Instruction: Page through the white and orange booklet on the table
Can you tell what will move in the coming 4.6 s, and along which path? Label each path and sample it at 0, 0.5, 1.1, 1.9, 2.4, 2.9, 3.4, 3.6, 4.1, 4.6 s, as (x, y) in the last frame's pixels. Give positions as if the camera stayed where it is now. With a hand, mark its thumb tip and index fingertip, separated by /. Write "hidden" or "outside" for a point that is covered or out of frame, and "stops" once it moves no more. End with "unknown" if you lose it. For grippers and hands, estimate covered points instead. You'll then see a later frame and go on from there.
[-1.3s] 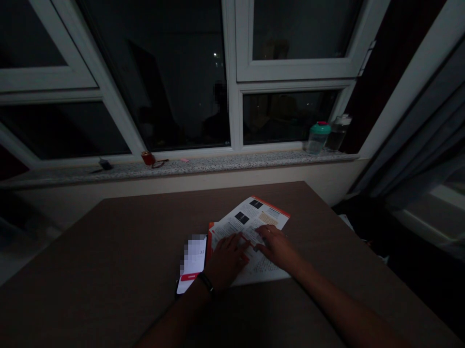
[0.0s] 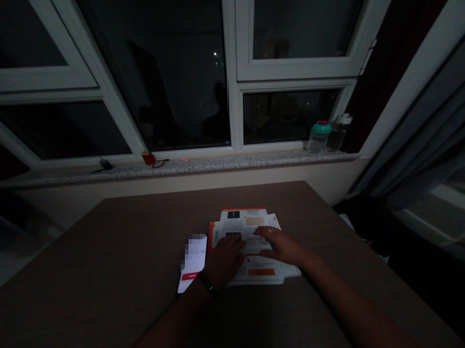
white and orange booklet page: (249, 244) (249, 256) (245, 263) (246, 271) (247, 272) (253, 272) stops
right hand: (263, 254)/(255, 234) (264, 257)/(255, 241) (263, 244)/(255, 235) (263, 242)/(258, 229) (265, 237)/(258, 237) (264, 236)/(258, 231) (265, 238)/(261, 224) stops

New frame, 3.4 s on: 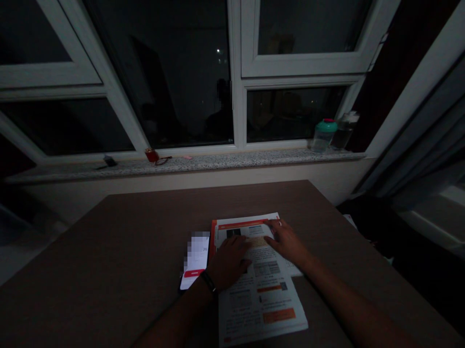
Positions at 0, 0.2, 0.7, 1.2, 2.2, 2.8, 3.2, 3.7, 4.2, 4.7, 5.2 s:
white and orange booklet page: (255, 272) (255, 271) (255, 271) (255, 270) (258, 270) (261, 269) (263, 270) (263, 270) (262, 261) (265, 258) (263, 250)
left hand: (248, 262)/(253, 246) (248, 262)/(253, 247) (246, 262)/(250, 244) (239, 261)/(243, 244) (239, 263)/(242, 244) (241, 265)/(245, 247) (243, 269)/(246, 246) (243, 269)/(247, 246) (242, 264)/(248, 244) (246, 267)/(252, 249) (245, 266)/(251, 248)
right hand: (268, 237)/(264, 223) (268, 237)/(264, 223) (268, 237)/(264, 224) (268, 237)/(264, 223) (271, 235)/(263, 219) (267, 239)/(257, 224) (264, 245)/(254, 233) (262, 251)/(252, 239) (262, 242)/(252, 235) stops

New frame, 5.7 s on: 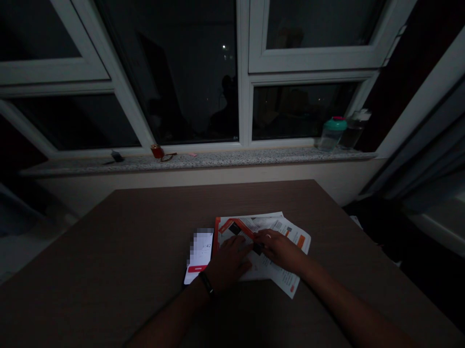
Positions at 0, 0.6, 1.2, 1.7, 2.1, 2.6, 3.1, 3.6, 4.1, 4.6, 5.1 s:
right hand: (264, 248)/(253, 243) (266, 255)/(254, 250) (265, 252)/(254, 243) (267, 248)/(257, 241) (268, 251)/(261, 246) (268, 251)/(263, 248) (270, 248)/(266, 249) (269, 250)/(267, 253) (269, 250)/(265, 250) (268, 248)/(261, 245) (265, 248)/(257, 242)

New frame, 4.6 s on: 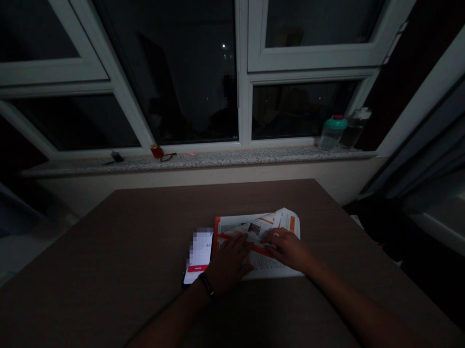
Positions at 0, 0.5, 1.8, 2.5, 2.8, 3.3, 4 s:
left hand: (250, 267)/(254, 246) (250, 267)/(255, 246) (249, 265)/(253, 247) (249, 265)/(254, 248) (246, 261)/(248, 247) (237, 260)/(237, 244) (237, 259)/(237, 243)

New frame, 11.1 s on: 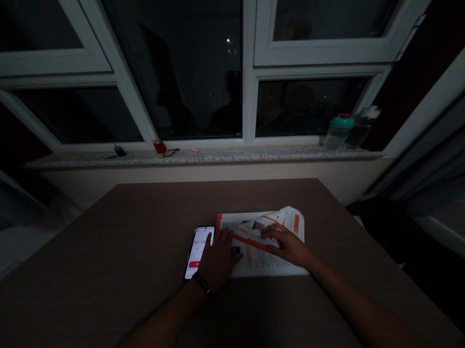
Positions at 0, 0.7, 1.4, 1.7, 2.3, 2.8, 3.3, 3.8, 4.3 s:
left hand: (239, 252)/(234, 233) (247, 257)/(243, 233) (244, 256)/(241, 235) (245, 255)/(240, 232) (244, 254)/(239, 230) (245, 253)/(237, 230) (250, 257)/(249, 233) (246, 253)/(241, 229) (246, 252)/(242, 229)

